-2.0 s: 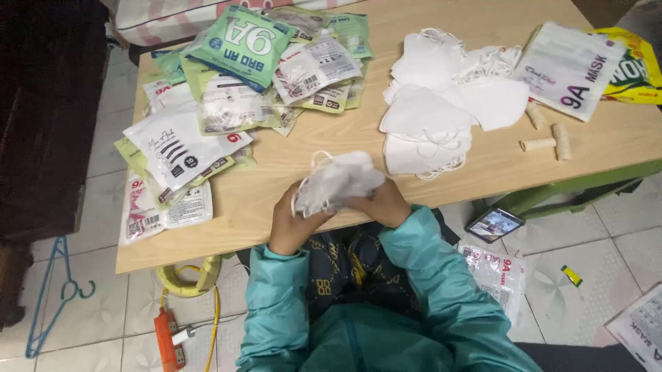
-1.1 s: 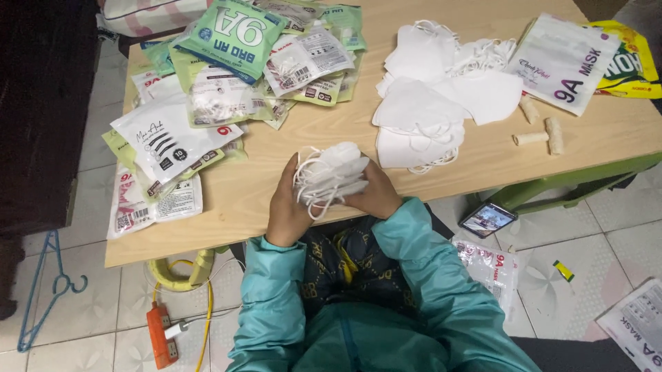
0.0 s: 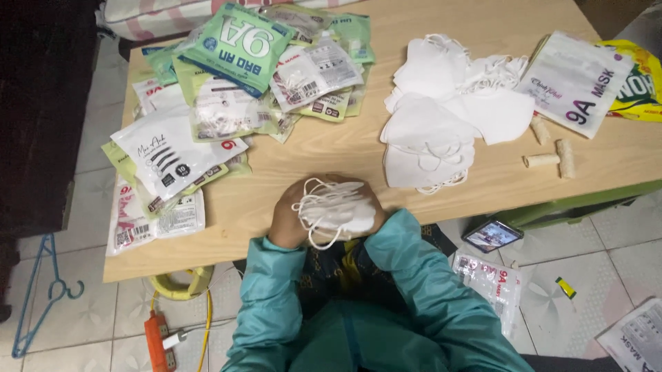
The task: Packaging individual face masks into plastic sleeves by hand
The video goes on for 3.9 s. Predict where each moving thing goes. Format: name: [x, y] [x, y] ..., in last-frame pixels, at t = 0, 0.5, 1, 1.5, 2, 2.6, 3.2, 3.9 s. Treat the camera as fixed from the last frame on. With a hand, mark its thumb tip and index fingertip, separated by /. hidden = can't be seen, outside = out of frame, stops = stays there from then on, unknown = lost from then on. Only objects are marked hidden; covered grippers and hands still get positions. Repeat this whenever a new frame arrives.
stack of white face masks: [337, 208] [315, 181] [309, 194] stops
left hand: [341, 205]/[333, 186] [325, 185]/[303, 171] [295, 178]/[301, 168] [298, 182]/[304, 171] stops
right hand: [312, 187]/[311, 170] [341, 195]/[342, 175] [358, 187]/[346, 180] [364, 183]/[352, 174] [361, 189]/[349, 183] [360, 187]/[348, 183] [353, 189]/[349, 172] [350, 194]/[349, 174]

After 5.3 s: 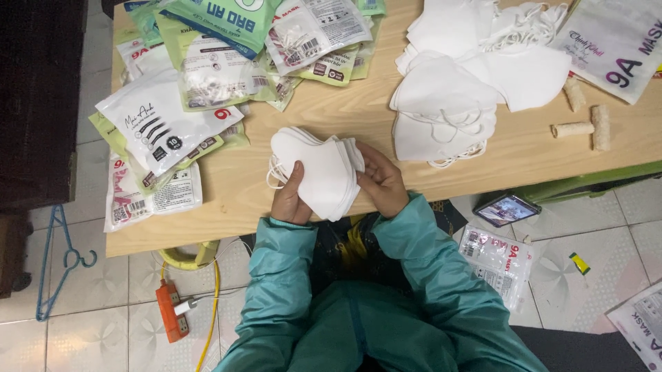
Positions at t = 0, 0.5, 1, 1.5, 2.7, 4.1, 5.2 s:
stack of white face masks: [317, 173] [315, 172] [315, 171] [314, 171] [316, 171] [315, 170] [335, 185]
left hand: [301, 162]/[307, 149] [300, 161]/[306, 148] [299, 159]/[308, 146] [298, 159]/[306, 147] [301, 159]/[305, 148] [300, 159]/[306, 146] [334, 193]/[329, 165]
right hand: [356, 172]/[358, 145] [360, 171]/[355, 157] [357, 178]/[353, 158] [355, 181]/[353, 157] [353, 177]/[353, 150] [353, 175]/[350, 157] [340, 191]/[361, 138]

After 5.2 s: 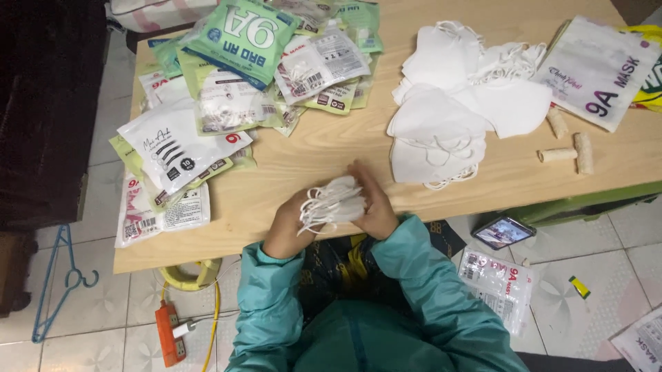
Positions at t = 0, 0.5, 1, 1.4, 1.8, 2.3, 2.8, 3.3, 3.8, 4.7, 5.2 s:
stack of white face masks: [334, 203] [336, 215] [340, 211] [328, 197] [324, 188] [313, 179] [298, 177] [301, 179] [300, 178] [217, 192] [218, 198]
white 9A MASK sleeve with purple lettering: [592, 72] [592, 72] [592, 72] [592, 72] [592, 72] [592, 72] [592, 72] [592, 72] [594, 67] [335, 161] [345, 151]
light green mask sleeve with clear window: hidden hidden hidden hidden hidden hidden hidden hidden hidden [332, 208] [329, 194]
left hand: [333, 210]/[328, 183] [329, 214]/[314, 186] [330, 204]/[326, 188] [334, 217]/[319, 197] [333, 209]/[322, 191] [317, 194]/[312, 195] [308, 190]/[296, 189] [309, 192]/[302, 191] [309, 192]/[307, 194] [231, 201]/[237, 192] [230, 204]/[235, 195]
right hand: [339, 209]/[359, 160] [343, 196]/[341, 178] [346, 194]/[344, 176] [347, 195]/[344, 180] [340, 198]/[344, 180] [337, 175]/[346, 152] [501, 131]/[503, 115] [610, 106]/[645, 111] [639, 89]/[638, 93] [389, 128]/[384, 126] [394, 110]/[392, 114]

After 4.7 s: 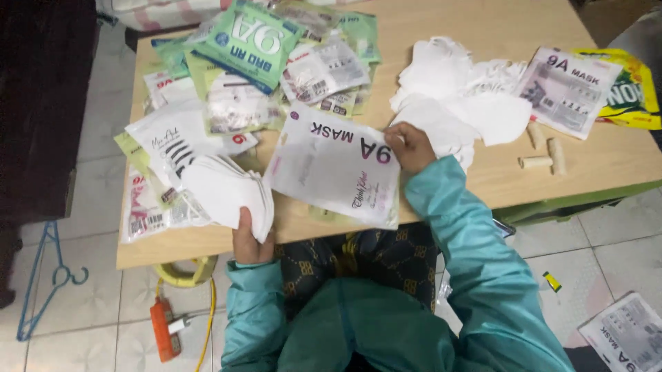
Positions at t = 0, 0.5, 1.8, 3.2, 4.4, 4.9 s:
stack of white face masks: [228, 194] [230, 200] [276, 192] [319, 192] [379, 168] [374, 176]
white 9A MASK sleeve with purple lettering: [336, 165] [347, 157] [395, 111] [315, 215] [304, 187] [284, 182]
light green mask sleeve with clear window: [333, 211] [331, 197] [536, 92] stops
left hand: [241, 203]/[246, 195] [242, 206]/[246, 198] [280, 201]/[281, 190] [282, 204]/[282, 215] [268, 207]/[261, 189] [287, 225]/[293, 209]
right hand: [389, 136]/[384, 134] [394, 119]/[392, 124] [443, 135]/[457, 122] [331, 210]/[338, 191] [392, 183]/[397, 164] [389, 191]/[392, 168]

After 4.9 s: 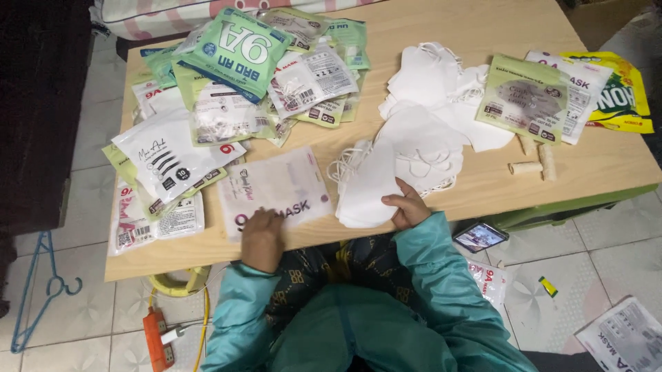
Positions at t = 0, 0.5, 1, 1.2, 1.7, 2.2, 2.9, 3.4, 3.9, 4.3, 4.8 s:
stack of white face masks: [365, 184] [326, 230] [340, 203] [377, 178] [369, 181] [385, 177] [386, 176] stops
left hand: [278, 234]/[284, 217] [331, 225]/[317, 208] [322, 208]/[290, 185] [325, 192]/[309, 177] [329, 197]/[318, 171] [326, 192]/[314, 172] [323, 202]/[313, 179] [316, 204]/[315, 181] [310, 199]/[309, 180] [332, 204]/[312, 182] [305, 192]/[307, 182]
right hand: [381, 198]/[383, 176] [347, 237]/[339, 212] [350, 212]/[361, 192] [379, 188]/[389, 175] [379, 190]/[386, 177] [388, 188]/[397, 171] [391, 188]/[399, 170] stops

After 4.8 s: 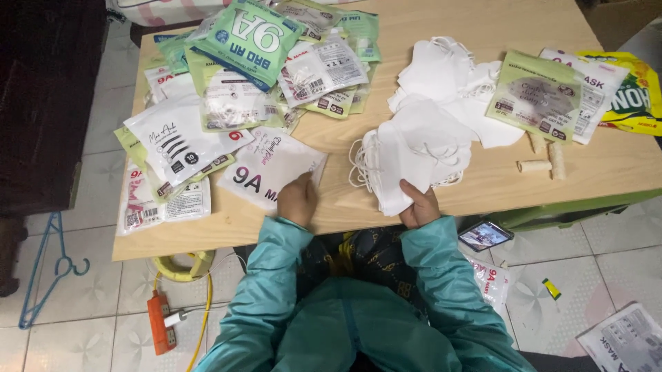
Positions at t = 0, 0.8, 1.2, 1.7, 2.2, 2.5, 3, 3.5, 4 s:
stack of white face masks: [396, 168] [345, 226] [332, 243] [336, 262] [345, 219] [351, 217] [339, 213] [339, 198] [345, 197]
white 9A MASK sleeve with purple lettering: [273, 169] [276, 169] [290, 183] [310, 189] [297, 192] [297, 187] [296, 192] [328, 195] [336, 193]
left hand: [309, 183]/[312, 173] [320, 183]/[319, 179] [320, 196]/[323, 202] [294, 191]/[291, 183] [318, 201]/[314, 190] [312, 197]/[310, 191] [329, 205]/[327, 198] [360, 226]/[364, 209] [388, 251]/[387, 244]
right hand: [401, 180]/[407, 161] [363, 221]/[358, 208] [344, 225]/[332, 220] [341, 251]/[332, 252] [360, 216]/[354, 196] [364, 213]/[361, 193] [345, 213]/[346, 195] [351, 228]/[352, 211] [354, 221]/[350, 204]

